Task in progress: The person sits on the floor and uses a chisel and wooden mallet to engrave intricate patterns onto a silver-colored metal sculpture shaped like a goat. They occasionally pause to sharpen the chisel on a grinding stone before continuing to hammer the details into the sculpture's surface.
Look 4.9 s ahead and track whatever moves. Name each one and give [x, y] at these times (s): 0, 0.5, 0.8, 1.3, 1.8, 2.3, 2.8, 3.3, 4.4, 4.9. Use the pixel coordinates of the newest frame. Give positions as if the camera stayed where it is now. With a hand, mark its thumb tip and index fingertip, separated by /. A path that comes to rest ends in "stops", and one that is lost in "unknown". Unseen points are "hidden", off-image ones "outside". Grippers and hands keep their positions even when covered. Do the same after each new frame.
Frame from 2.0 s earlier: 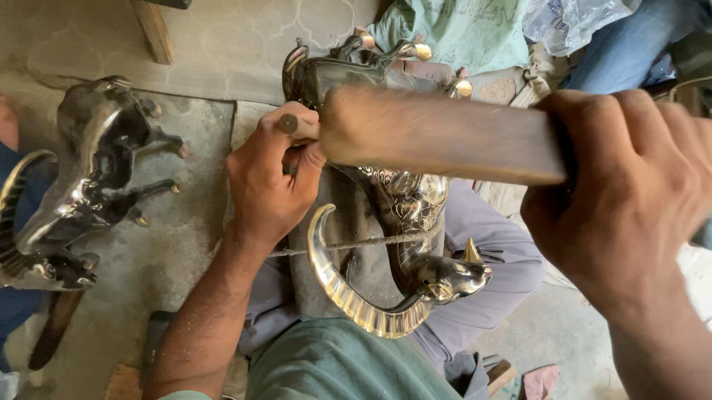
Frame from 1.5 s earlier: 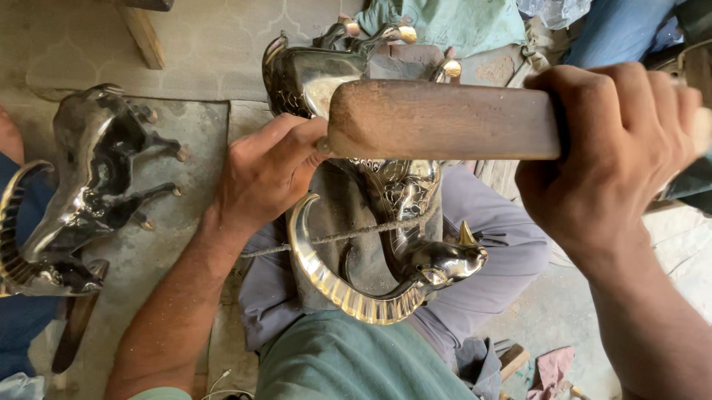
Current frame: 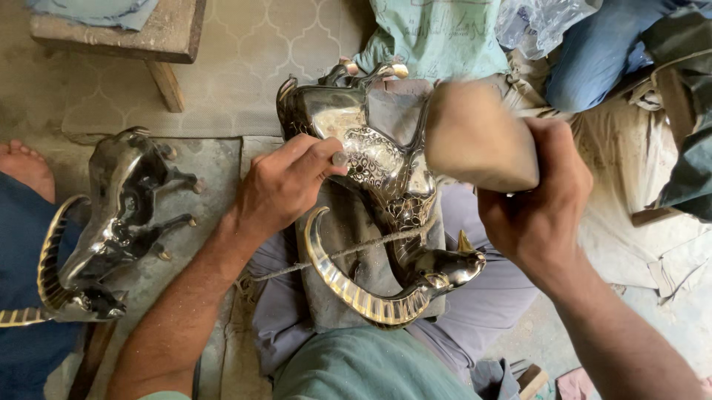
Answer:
wooden mallet: [495, 150] [484, 155] [550, 145] [497, 128] [511, 117] [478, 141] [497, 140] [538, 118] [525, 145] [508, 145]
small metal chisel: [339, 161] [347, 152] [349, 138] [347, 116] [367, 123] [366, 129] [372, 126] [367, 123] [369, 139] [368, 140]
left hand: [332, 159]/[337, 146] [334, 152]/[348, 135] [343, 150]/[345, 122] [349, 138]/[340, 107] [357, 142]/[364, 112] [350, 144]/[368, 112] [340, 137]/[365, 119] [343, 135]/[364, 118] [375, 166]/[371, 121] [373, 162]/[369, 123]
right hand: [509, 158]/[507, 136] [515, 154]/[513, 131] [496, 169]/[511, 134] [519, 154]/[527, 129] [504, 151]/[515, 122] [501, 155]/[513, 130] [494, 179]/[503, 153] [481, 172]/[493, 140] [515, 195]/[560, 140] [524, 166]/[528, 113]

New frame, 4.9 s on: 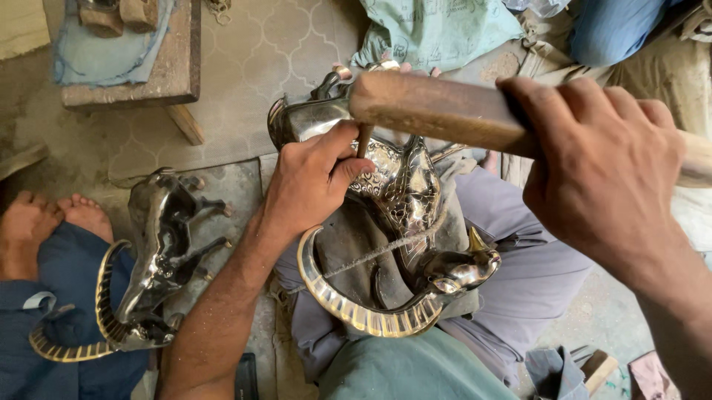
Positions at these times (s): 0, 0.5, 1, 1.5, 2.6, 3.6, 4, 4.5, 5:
wooden mallet: [501, 120] [500, 97] [497, 141] [492, 138] [530, 172] [496, 155] [533, 140] [498, 176] [524, 182]
small metal chisel: [363, 144] [360, 142] [360, 150] [356, 145] [358, 153] [364, 158] [370, 157] [371, 168] [333, 162]
left hand: [372, 164]/[360, 129] [371, 163]/[359, 126] [372, 165]/[359, 130] [370, 169]/[359, 132] [363, 166]/[363, 139] [366, 172]/[369, 140] [369, 175]/[370, 146] [370, 180]/[378, 150] [348, 174]/[339, 157]
right hand: [524, 138]/[514, 83] [537, 146]/[521, 90] [520, 150]/[518, 105] [528, 175]/[529, 117] [543, 203]/[561, 167] [524, 172]/[535, 125] [526, 169]/[538, 135] [527, 188]/[538, 151] [553, 217]/[564, 177]

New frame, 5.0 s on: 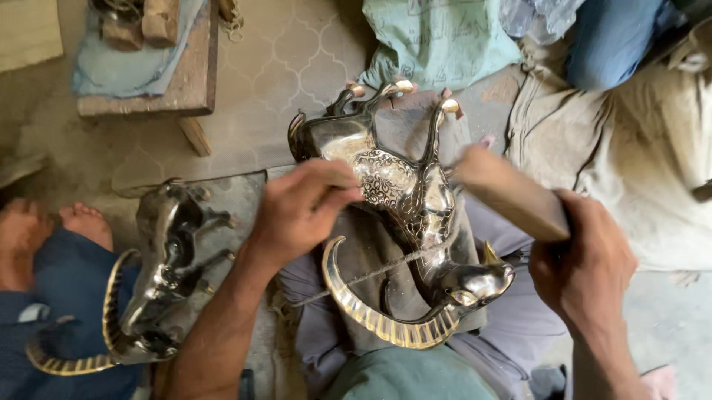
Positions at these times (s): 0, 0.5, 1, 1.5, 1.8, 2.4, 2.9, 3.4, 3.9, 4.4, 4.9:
wooden mallet: [523, 200] [527, 151] [392, 92] [381, 134] [446, 211] outside outside outside [535, 261] [522, 252] [539, 211]
small metal chisel: [339, 178] [321, 210] [303, 225] [286, 240] [276, 248] [291, 259] [288, 258] [280, 262] [362, 240] [406, 253] [405, 252]
engraved silver goat sculpture: [403, 191] [403, 191] [403, 191] [403, 191] [403, 191] [400, 207] [393, 245] [383, 249] [379, 220] stops
left hand: [353, 189]/[346, 173] [346, 200]/[331, 201] [364, 203]/[357, 198] [350, 202]/[346, 201] [294, 240]/[282, 240] [311, 263]/[300, 253] [311, 258]/[294, 248] [301, 260]/[282, 252] [375, 258]/[363, 227] [410, 272]/[411, 240] [411, 268]/[408, 238]
right hand: [551, 235]/[561, 197] [549, 177]/[555, 140] [289, 179]/[293, 164] [323, 162]/[326, 157] [430, 301]/[461, 226] [430, 381]/[423, 359] outside outside/[391, 382] [518, 305]/[544, 268] [547, 266]/[533, 226] [550, 244]/[528, 213]

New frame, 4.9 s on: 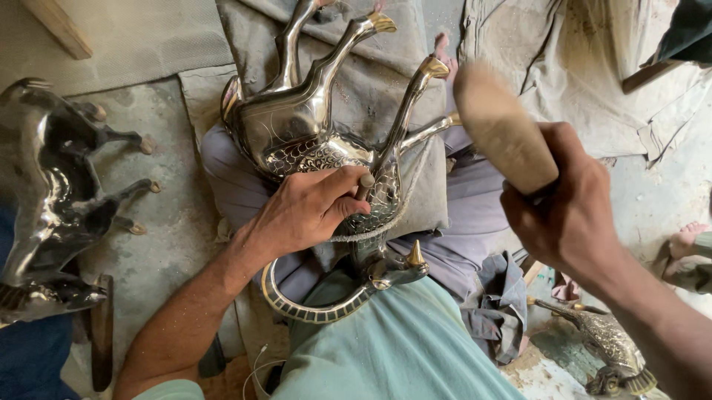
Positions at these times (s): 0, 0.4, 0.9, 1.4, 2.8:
wooden mallet: [514, 142] [517, 145] [489, 186] [487, 198] [483, 207]
right hand: [518, 178]/[503, 145] [517, 189]/[505, 147] [512, 196]/[519, 160] [513, 210]/[506, 167] [502, 218]/[504, 179]

